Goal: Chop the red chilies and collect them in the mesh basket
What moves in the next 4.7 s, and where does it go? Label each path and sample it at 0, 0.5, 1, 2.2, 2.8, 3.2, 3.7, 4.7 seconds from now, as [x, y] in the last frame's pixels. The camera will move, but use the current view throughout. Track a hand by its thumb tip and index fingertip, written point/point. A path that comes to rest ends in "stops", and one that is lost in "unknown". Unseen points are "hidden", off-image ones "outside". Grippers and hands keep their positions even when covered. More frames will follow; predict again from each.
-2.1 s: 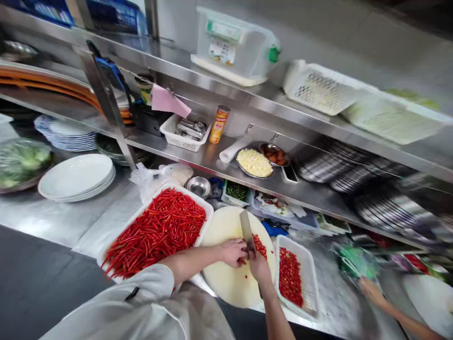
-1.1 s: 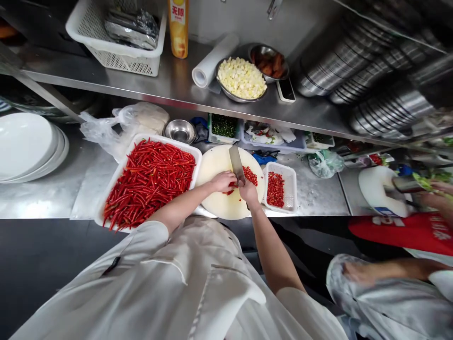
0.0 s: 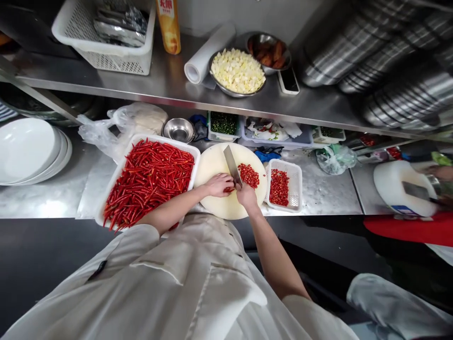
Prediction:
steel cleaver: [232, 165] [229, 170] [225, 169] [231, 175] [233, 171] [230, 166] [226, 168] [225, 170]
left hand: [229, 196]/[232, 191] [226, 197]/[229, 193] [226, 197]/[228, 195] [225, 199]/[226, 181] [232, 195]/[233, 193] [229, 195]/[229, 193] stops

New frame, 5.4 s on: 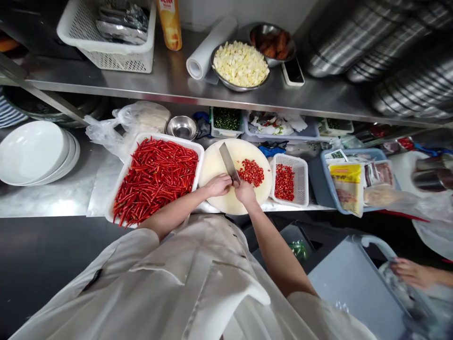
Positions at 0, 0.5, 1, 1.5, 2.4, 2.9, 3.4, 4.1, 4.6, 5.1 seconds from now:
steel cleaver: [229, 162] [227, 164] [223, 166] [221, 169] [225, 164] [273, 180] [273, 188] [281, 186] [311, 191] [311, 186]
pile of chopped red chilies: [251, 173] [251, 173] [251, 173] [251, 173] [251, 173] [249, 173] [249, 180] [279, 163] [286, 179] [285, 183]
left hand: [229, 188]/[230, 188] [227, 187]/[229, 188] [220, 190]/[224, 187] [217, 190]/[221, 189] [215, 194]/[216, 190] [249, 180]/[246, 160] [259, 192]/[264, 173] [291, 164]/[293, 153] [288, 170]/[286, 170] [280, 170]/[277, 168]
right hand: [235, 182]/[237, 184] [233, 181]/[234, 185] [229, 184]/[231, 187] [227, 186]/[230, 189] [231, 182]/[230, 188] [274, 194]/[271, 195] [273, 202]/[272, 210] [280, 197]/[276, 203] [309, 207]/[301, 212] [310, 203]/[300, 206]

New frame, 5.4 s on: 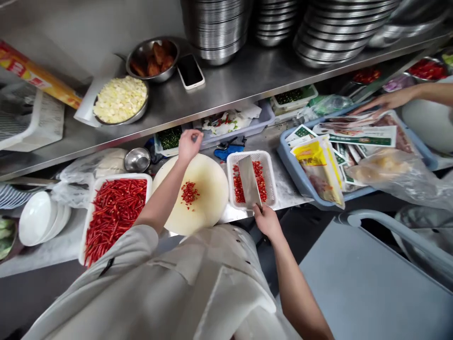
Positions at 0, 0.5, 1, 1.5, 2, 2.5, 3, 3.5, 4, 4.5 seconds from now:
steel cleaver: [249, 182] [205, 197] [193, 203] [281, 181] [248, 183] [221, 185] [198, 187] [200, 183] [195, 181] [196, 181]
left hand: [203, 135]/[201, 134] [200, 201]/[188, 183] [186, 185]/[181, 176] [251, 188]/[253, 188] [234, 192]/[234, 191] [120, 218]/[125, 216] [146, 199]/[148, 188] [133, 208]/[136, 196] [138, 208]/[140, 194] [129, 201]/[133, 188]
right hand: [254, 204]/[252, 211] [215, 214]/[219, 220] [193, 215]/[198, 223] [275, 202]/[268, 207] unknown

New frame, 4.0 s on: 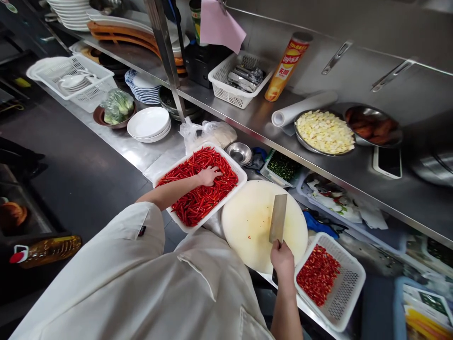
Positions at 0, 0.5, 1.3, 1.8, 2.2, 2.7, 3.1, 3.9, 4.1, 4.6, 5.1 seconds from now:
steel cleaver: [278, 218] [278, 219] [276, 218] [280, 235] [279, 250] [262, 242] [255, 242] [260, 244] [267, 241] [299, 235] [295, 246]
handful of whole red chilies: hidden [219, 169] [222, 157] [264, 221] [259, 218] [263, 223] [256, 221] [261, 221] [265, 223] [268, 222] [257, 222]
left hand: [212, 184]/[221, 176] [215, 175]/[225, 169] [221, 165]/[224, 160] [260, 231]/[270, 224] [257, 224]/[263, 204] [256, 225]/[262, 215] [254, 213]/[255, 213] [273, 209]/[275, 203] [261, 218]/[268, 215] [263, 222]/[268, 210] [271, 219]/[269, 217]
right hand: [276, 241]/[273, 243] [275, 241]/[272, 243] [275, 241]/[271, 244] [281, 258]/[275, 265] [297, 287]/[293, 285] [286, 259]/[287, 262] [283, 256]/[281, 258] [286, 261]/[283, 263] [289, 256]/[286, 258] [323, 269]/[317, 271] [295, 273]/[287, 271]

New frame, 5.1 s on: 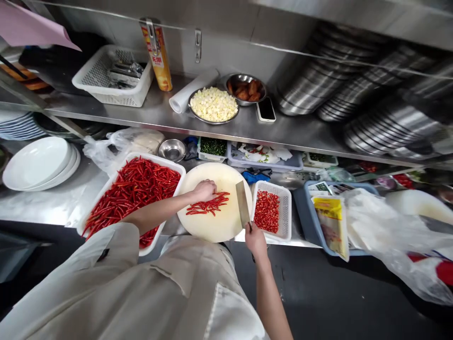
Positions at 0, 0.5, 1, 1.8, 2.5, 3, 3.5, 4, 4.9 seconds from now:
steel cleaver: [243, 204] [242, 203] [236, 188] [227, 177] [224, 180] [221, 180] [221, 178] [220, 182] [230, 184]
handful of whole red chilies: [210, 203] [215, 201] [219, 196] [215, 199] [214, 201] [213, 200] [212, 200] [215, 203] [220, 200]
left hand: [218, 194]/[216, 193] [224, 207]/[226, 191] [225, 203]/[227, 196] [223, 203]/[225, 203] [219, 205]/[221, 203] [216, 206]/[219, 205] [214, 206]/[216, 206] [217, 213]/[217, 192] [224, 203]/[225, 200]
right hand: [248, 223]/[246, 226] [244, 224]/[243, 226] [241, 206]/[241, 210] [232, 197]/[234, 200] [228, 197]/[229, 200] [225, 198]/[226, 202] [222, 199]/[224, 203] [224, 197]/[224, 198] [236, 202]/[234, 203]

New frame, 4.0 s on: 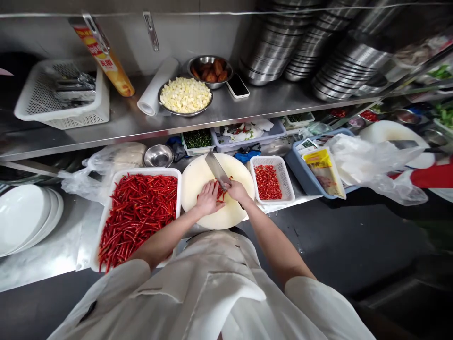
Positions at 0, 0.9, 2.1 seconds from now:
steel cleaver: [217, 171] [227, 170] [220, 166]
handful of whole red chilies: [219, 193] [223, 188] [222, 184]
left hand: [224, 201]/[218, 182] [228, 189]/[227, 186] [222, 198]/[223, 192]
right hand: [226, 184]/[226, 185] [238, 184]/[237, 187] [228, 184]/[230, 186]

